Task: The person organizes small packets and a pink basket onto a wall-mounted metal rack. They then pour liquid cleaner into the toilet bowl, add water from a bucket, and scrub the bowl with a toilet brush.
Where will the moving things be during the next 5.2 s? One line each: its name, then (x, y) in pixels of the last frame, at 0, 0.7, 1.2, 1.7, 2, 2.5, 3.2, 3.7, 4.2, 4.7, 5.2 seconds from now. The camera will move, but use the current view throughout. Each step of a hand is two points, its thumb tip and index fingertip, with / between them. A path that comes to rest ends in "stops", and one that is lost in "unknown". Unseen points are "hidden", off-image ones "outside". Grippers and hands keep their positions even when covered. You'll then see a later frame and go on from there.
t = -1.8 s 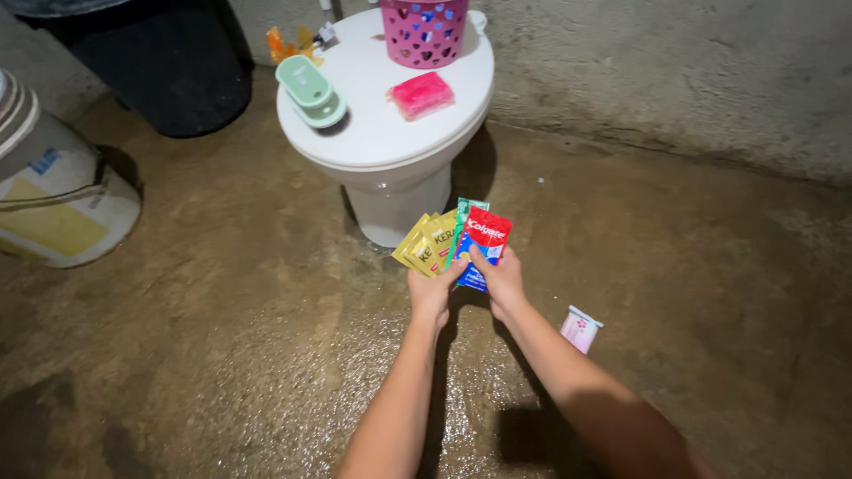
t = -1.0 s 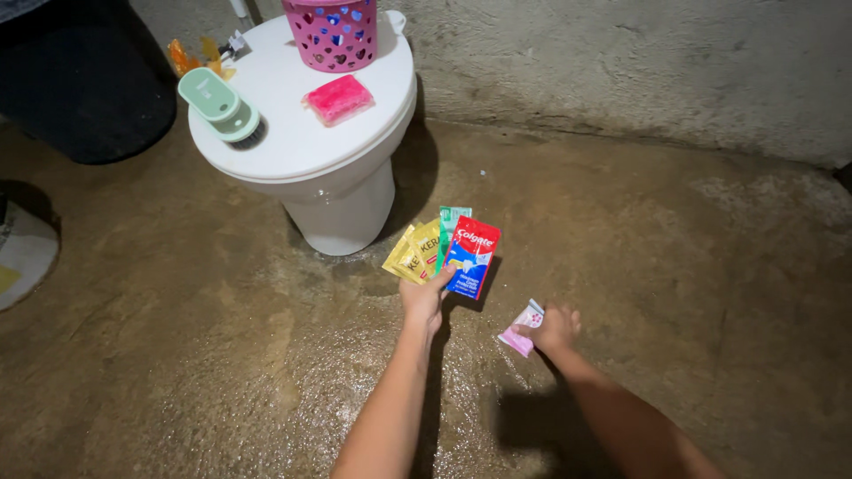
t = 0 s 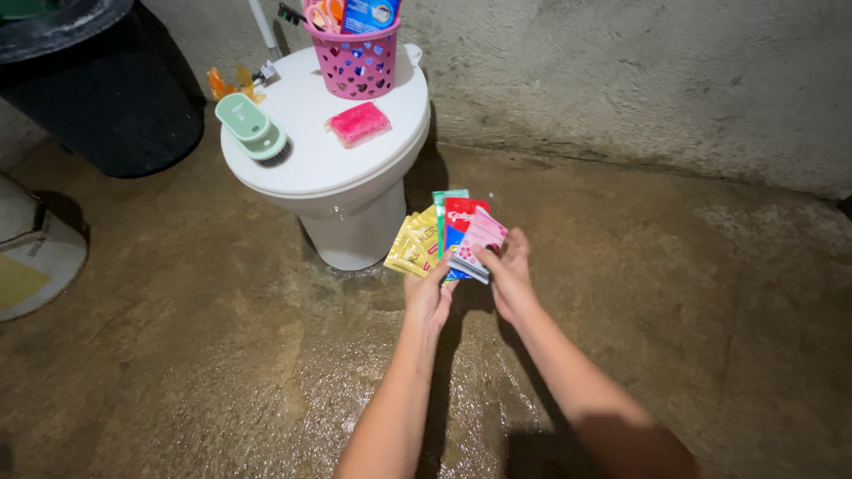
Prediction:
bunch of toothpaste and shampoo sachets: (439, 236) (465, 180) (475, 177) (469, 169) (474, 159) (492, 96) outside hidden hidden hidden hidden
light pink sachet: (479, 242) (492, 202) (499, 189) (515, 185) (519, 173) (565, 76) hidden hidden hidden hidden hidden
bright pink wrapped soap bar: (358, 124) (358, 124) (387, 133) (504, 139) (504, 160) (541, 58) hidden hidden hidden hidden hidden
left hand: (447, 257)/(437, 241) (434, 188)/(418, 178) (386, 166)/(382, 141) (498, 195)/(486, 165) (494, 200)/(490, 163) (455, 121)/(446, 115) outside unknown
right hand: (480, 246)/(505, 225) (472, 202)/(468, 195) (480, 194)/(480, 184) (499, 183)/(472, 180) (497, 170)/(481, 170) (515, 121)/(497, 115) outside unknown

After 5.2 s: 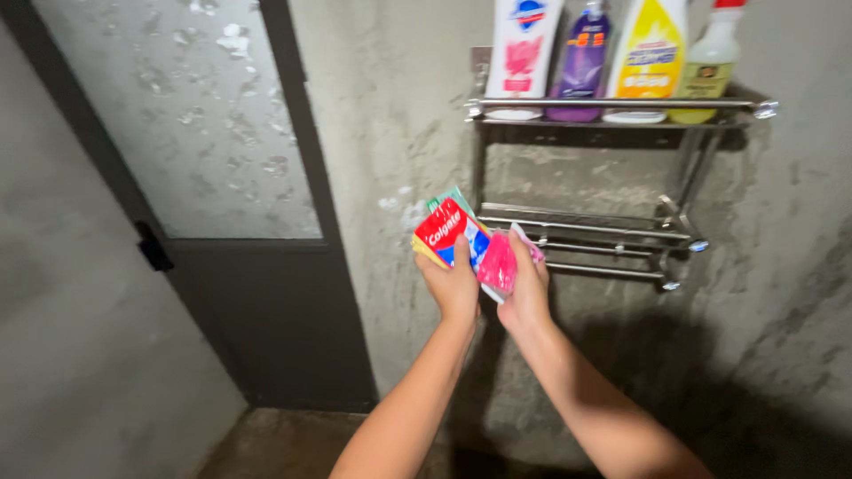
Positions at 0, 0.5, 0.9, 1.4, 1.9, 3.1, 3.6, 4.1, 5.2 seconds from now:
bunch of toothpaste and shampoo sachets: (449, 229) (501, 179) (515, 168) (511, 178) (502, 180) (505, 185) (505, 185) (505, 185) (509, 177)
light pink sachet: (527, 247) (557, 211) (542, 196) hidden hidden hidden hidden hidden (526, 206)
bright pink wrapped soap bar: (501, 263) (555, 196) (531, 217) (524, 208) hidden (538, 215) (554, 217) (566, 218) (547, 220)
left hand: (460, 237)/(433, 235) (503, 182)/(476, 188) (514, 176)/(488, 180) (504, 193)/(477, 178) (490, 185)/(480, 178) (493, 182)/(478, 172) (542, 230)/(537, 198) (562, 230)/(539, 204) (498, 175)/(484, 168)
right hand: (516, 236)/(505, 233) (571, 164)/(556, 175) (529, 206)/(533, 191) (518, 225)/(537, 184) (498, 218)/(500, 164) (537, 191)/(530, 174) (541, 216)/(541, 211) (554, 216)/(556, 214) (524, 209)/(530, 216)

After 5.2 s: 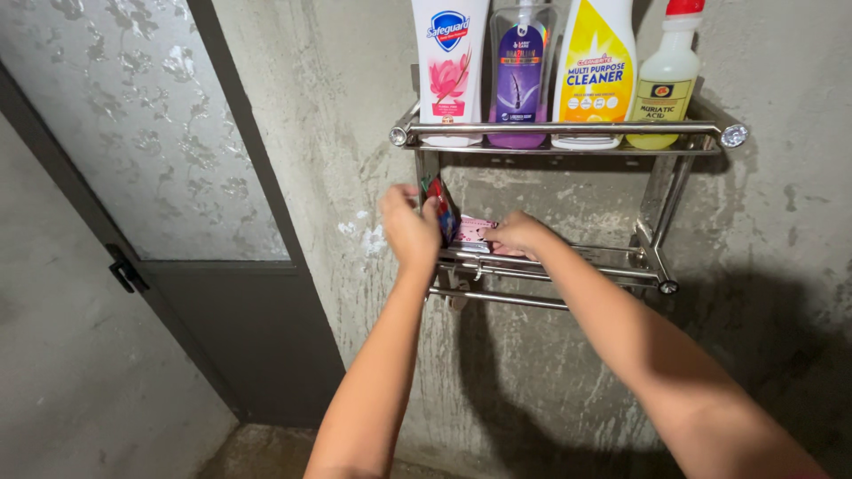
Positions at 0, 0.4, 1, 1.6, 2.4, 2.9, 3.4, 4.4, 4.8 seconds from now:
bunch of toothpaste and shampoo sachets: (439, 206) (440, 204) (451, 227) stops
left hand: (430, 203)/(414, 196) (423, 216)/(419, 214) (426, 223)/(406, 195) (427, 289)/(389, 253) outside outside outside outside outside
right hand: (480, 233)/(490, 240) (470, 240)/(480, 241) (473, 237)/(496, 198) (438, 299)/(427, 248) outside/(116, 470) outside outside outside outside

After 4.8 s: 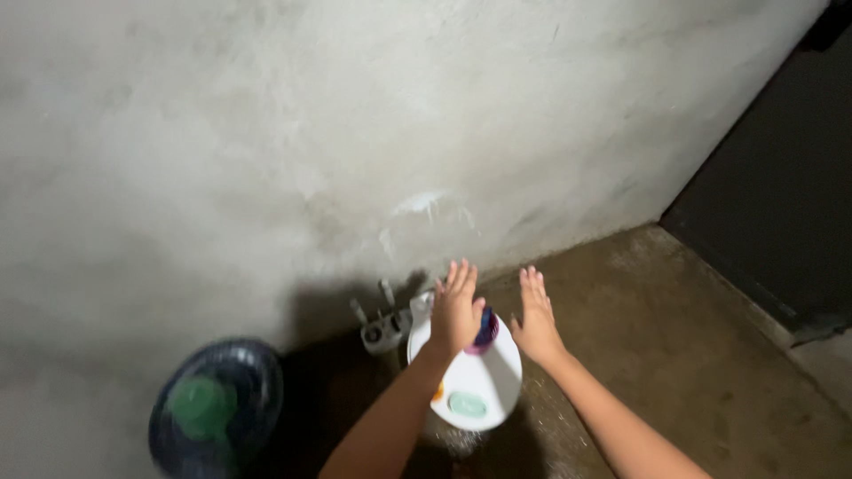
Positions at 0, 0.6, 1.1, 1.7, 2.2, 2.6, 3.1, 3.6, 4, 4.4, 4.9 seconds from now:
pink toiletry basket: (483, 329) (461, 325) (478, 326) (506, 308) (604, 294) (739, 353) outside outside outside outside outside
left hand: (481, 302)/(472, 267) (453, 287)/(447, 275) (457, 292)/(458, 287) (476, 278)/(482, 277) (568, 243)/(574, 244) (698, 282)/(703, 283) outside outside outside outside outside
right hand: (515, 320)/(525, 270) (503, 323)/(519, 294) (505, 338)/(526, 326) (546, 321)/(541, 320) (666, 324)/(659, 320) (834, 414)/(826, 408) outside outside outside unknown

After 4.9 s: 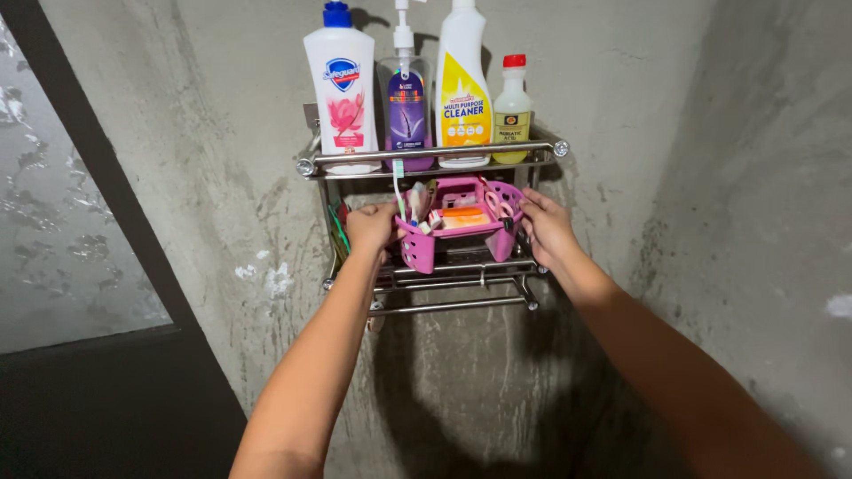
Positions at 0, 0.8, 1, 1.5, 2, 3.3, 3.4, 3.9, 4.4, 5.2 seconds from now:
left hand: (395, 205)/(398, 208) (398, 235)/(395, 213) (447, 250)/(401, 190) (424, 189)/(405, 198) (438, 205)/(398, 213) (424, 227)/(399, 206) (423, 215)/(398, 202) (412, 209)/(409, 209) (420, 213)/(404, 211) (445, 269)/(422, 226)
right hand: (523, 202)/(522, 190) (518, 235)/(522, 210) (481, 240)/(490, 195) (478, 186)/(490, 175) (476, 212)/(481, 194) (467, 207)/(475, 182) (448, 212)/(452, 189) (436, 218)/(434, 195) (450, 229)/(446, 201) (453, 286)/(449, 230)

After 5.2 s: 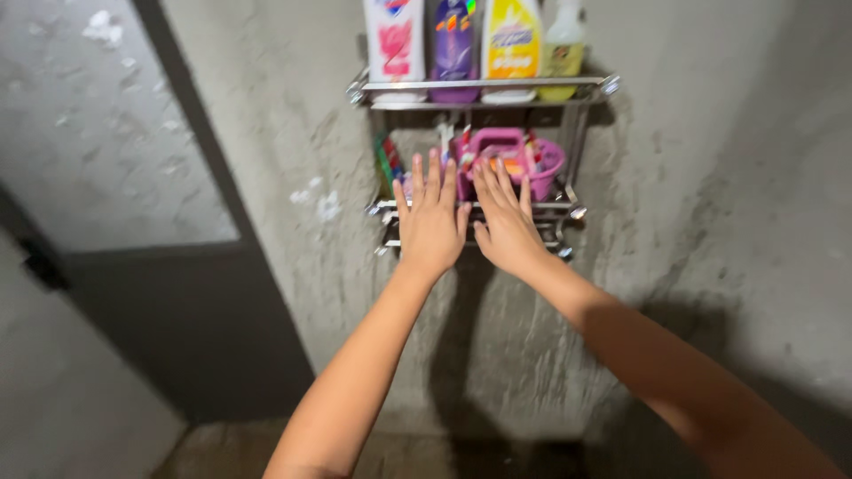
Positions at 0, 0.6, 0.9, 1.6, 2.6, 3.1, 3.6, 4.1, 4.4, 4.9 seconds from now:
left hand: (469, 207)/(450, 161) (191, 365)/(116, 331) outside unknown
right hand: (477, 226)/(478, 168) (199, 361)/(160, 304) outside unknown

